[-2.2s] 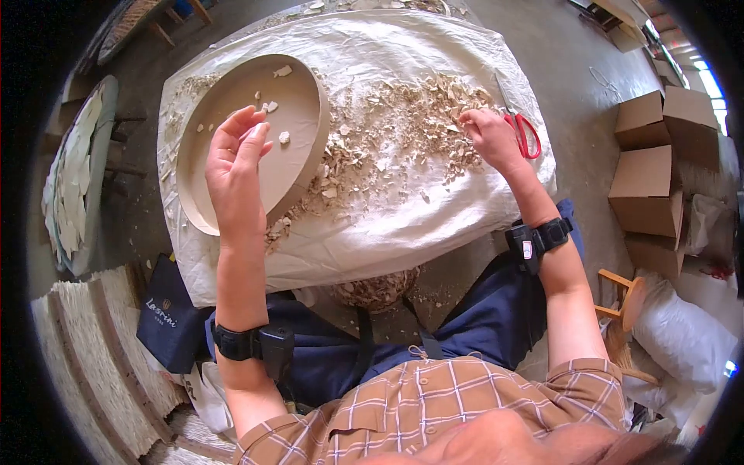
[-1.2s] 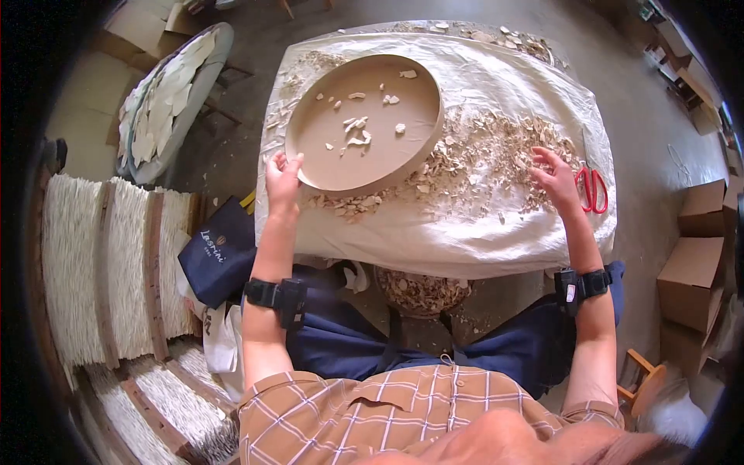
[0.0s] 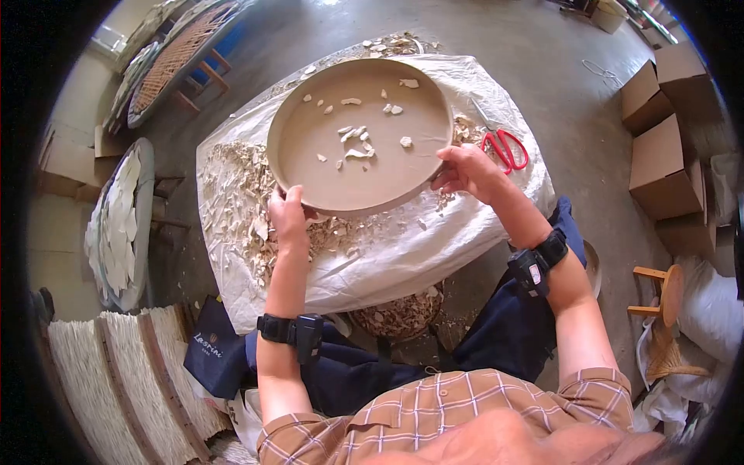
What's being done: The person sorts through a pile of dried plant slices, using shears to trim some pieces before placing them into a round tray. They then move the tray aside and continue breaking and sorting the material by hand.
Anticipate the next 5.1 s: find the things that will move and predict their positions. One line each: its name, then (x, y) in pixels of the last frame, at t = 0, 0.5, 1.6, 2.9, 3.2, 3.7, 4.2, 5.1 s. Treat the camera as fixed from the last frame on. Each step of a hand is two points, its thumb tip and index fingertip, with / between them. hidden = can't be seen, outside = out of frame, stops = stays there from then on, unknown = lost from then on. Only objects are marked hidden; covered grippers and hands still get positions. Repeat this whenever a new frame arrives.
round tan tray: (360, 137) (426, 85) (425, 96) stops
left hand: (298, 185)/(296, 180) (284, 180)/(280, 176) (253, 200)/(259, 185) (359, 234)/(366, 225) (360, 232)/(368, 227) (359, 225)/(367, 219) (353, 222)/(362, 220) (357, 220)/(359, 219)
right hand: (440, 151)/(430, 159) (478, 116)/(469, 117) (484, 128)/(475, 135) (413, 222)/(418, 218) (375, 221)/(371, 222) (370, 219)/(361, 214) (367, 223)/(357, 214) (368, 222)/(370, 223)

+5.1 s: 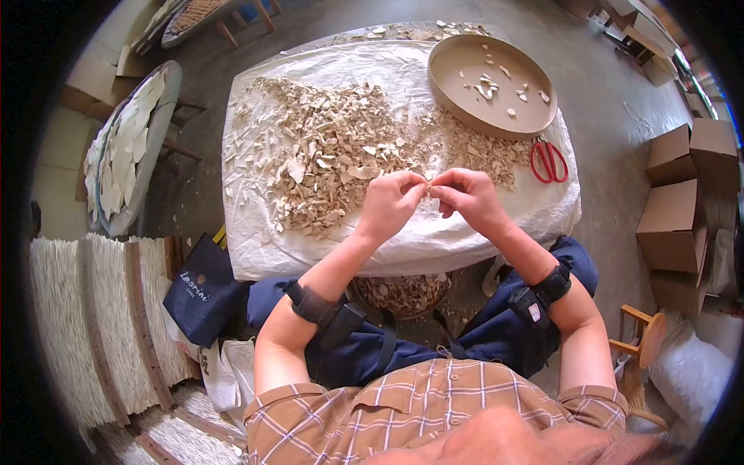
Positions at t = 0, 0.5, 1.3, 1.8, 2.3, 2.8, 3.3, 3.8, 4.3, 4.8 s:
small pale dried plant slice: (429, 184) (472, 130) hidden hidden hidden hidden hidden hidden hidden hidden
left hand: (422, 183)/(421, 183) (407, 170)/(411, 172) (401, 178)/(398, 160) (447, 145)/(448, 133) (483, 130)/(484, 123) (474, 121)/(469, 116) (476, 121)/(472, 119) (496, 102)/(494, 97) (490, 95)/(486, 92) (504, 103)/(500, 100)
right hand: (434, 188)/(433, 190) (483, 136)/(475, 136) (478, 152)/(469, 143) (525, 158)/(517, 149) (549, 156)/(539, 148) (560, 156)/(551, 148) (560, 159)/(550, 153) (553, 160)/(544, 155) (551, 157)/(542, 153) (545, 145)/(537, 139)

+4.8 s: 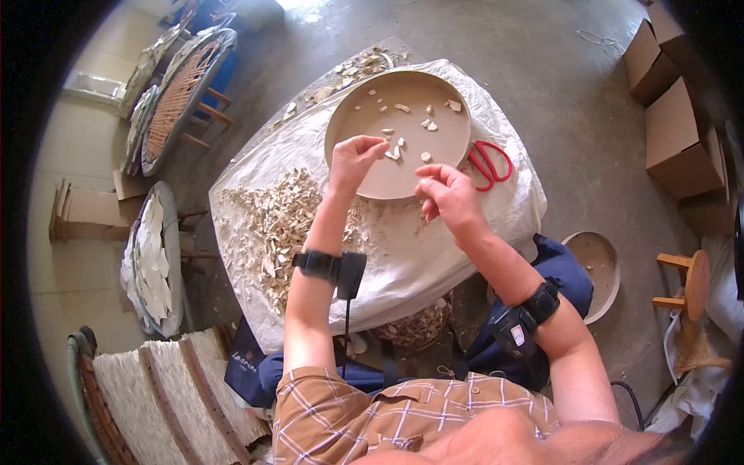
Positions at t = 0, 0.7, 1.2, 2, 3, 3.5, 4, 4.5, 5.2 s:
small pale dried plant slice: (387, 142) (388, 218) (366, 219) hidden hidden hidden hidden hidden hidden
left hand: (384, 146)/(383, 143) (383, 224)/(380, 217) (357, 223)/(363, 217) (371, 239)/(375, 227) (297, 271)/(304, 261) (327, 258)/(327, 251) (322, 260)/(315, 252) (318, 245)/(317, 234) (323, 231)/(321, 229)
right hand: (423, 179)/(417, 175) (394, 222)/(400, 219) (406, 249)/(411, 244) (432, 240)/(438, 237) (479, 238)/(481, 233) (391, 224)/(388, 221) (400, 242)/(402, 241) (401, 230)/(397, 222) (385, 233)/(381, 230)

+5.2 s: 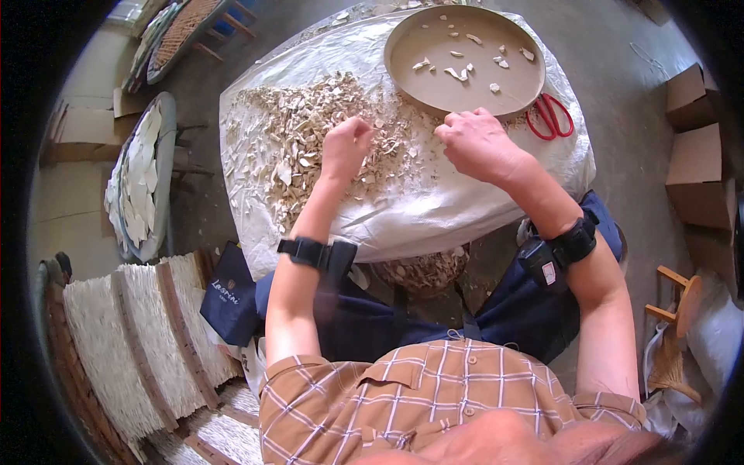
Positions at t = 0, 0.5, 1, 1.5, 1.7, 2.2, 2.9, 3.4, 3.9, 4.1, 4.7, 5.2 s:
small pale dried plant slice: (372, 128) (396, 144) (403, 144) (394, 141) (394, 141) (406, 152) hidden hidden hidden hidden hidden hidden
small pale dried plant slice: hidden hidden (388, 200) (388, 200) (388, 200) (388, 200) (399, 179) (407, 164) (408, 167) (407, 166) (402, 152) (400, 158)
left hand: (371, 133)/(368, 132) (390, 147)/(396, 146) (395, 147)/(403, 146) (385, 144)/(393, 140) (384, 144)/(391, 139) (400, 158)/(400, 151) (405, 194)/(405, 190) (402, 168)/(408, 163) (403, 168)/(406, 163) (400, 166)/(404, 162) (397, 156)/(399, 150) (389, 155)/(395, 152)
right hand: (457, 144)/(451, 141) (399, 144)/(401, 142) (405, 140)/(406, 144) (399, 137)/(401, 148) (400, 141)/(401, 147) (427, 159)/(435, 157) (451, 158)/(450, 159) (420, 164)/(419, 159) (415, 158)/(416, 166) (417, 157)/(414, 165) (404, 151)/(410, 160) (409, 151)/(410, 160)

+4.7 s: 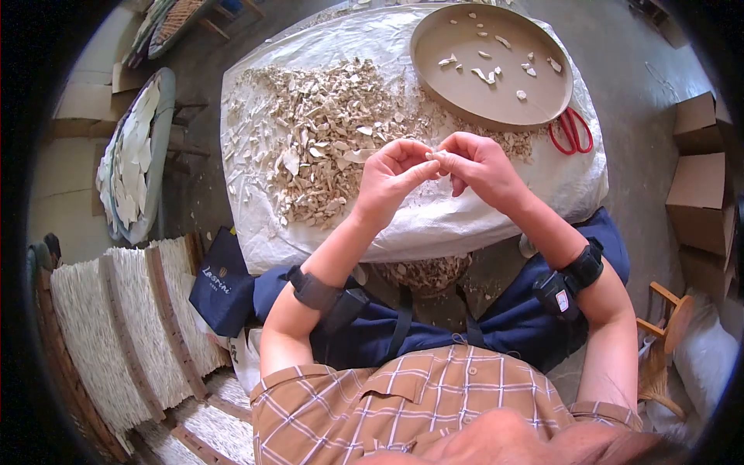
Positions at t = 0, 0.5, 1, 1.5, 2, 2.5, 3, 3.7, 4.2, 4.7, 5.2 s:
small pale dried plant slice: (437, 157) (434, 162) (425, 148) (428, 154) (421, 159) (411, 149) hidden hidden hidden hidden hidden
left hand: (429, 159)/(430, 153) (418, 157)/(425, 154) (415, 150)/(420, 140) (424, 159)/(425, 148) (415, 160)/(414, 150) (404, 154)/(406, 140) (432, 153)/(431, 141) (447, 176)/(447, 156) (377, 164)/(380, 151) (370, 162)/(368, 156) (426, 164)/(424, 160)
right hand: (437, 154)/(440, 164) (441, 155)/(440, 164) (441, 148)/(433, 153) (440, 158)/(442, 153) (432, 154)/(433, 151) (441, 143)/(422, 145) (475, 123)/(458, 119) (458, 155)/(447, 147) (488, 156)/(479, 139) (486, 175)/(481, 168) (451, 166)/(449, 146)

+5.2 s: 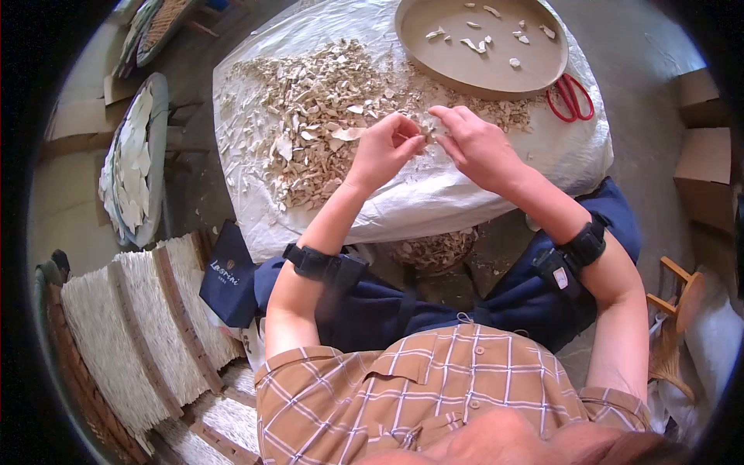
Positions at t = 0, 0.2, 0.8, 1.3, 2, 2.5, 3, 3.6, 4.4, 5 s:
left hand: (418, 138)/(416, 133) (420, 132)/(421, 123) (423, 129)/(424, 120) (408, 121)/(414, 122) (419, 133)/(421, 134) (417, 128)/(421, 124) (410, 120)/(415, 120) (424, 131)/(423, 124) (419, 133)/(425, 127) (425, 139)/(430, 133)
right hand: (443, 137)/(439, 116) (444, 127)/(439, 116) (444, 125)/(443, 128) (442, 124)/(439, 128) (431, 135)/(437, 130) (434, 127)/(430, 128) (446, 120)/(439, 122) (435, 129)/(442, 128) stops

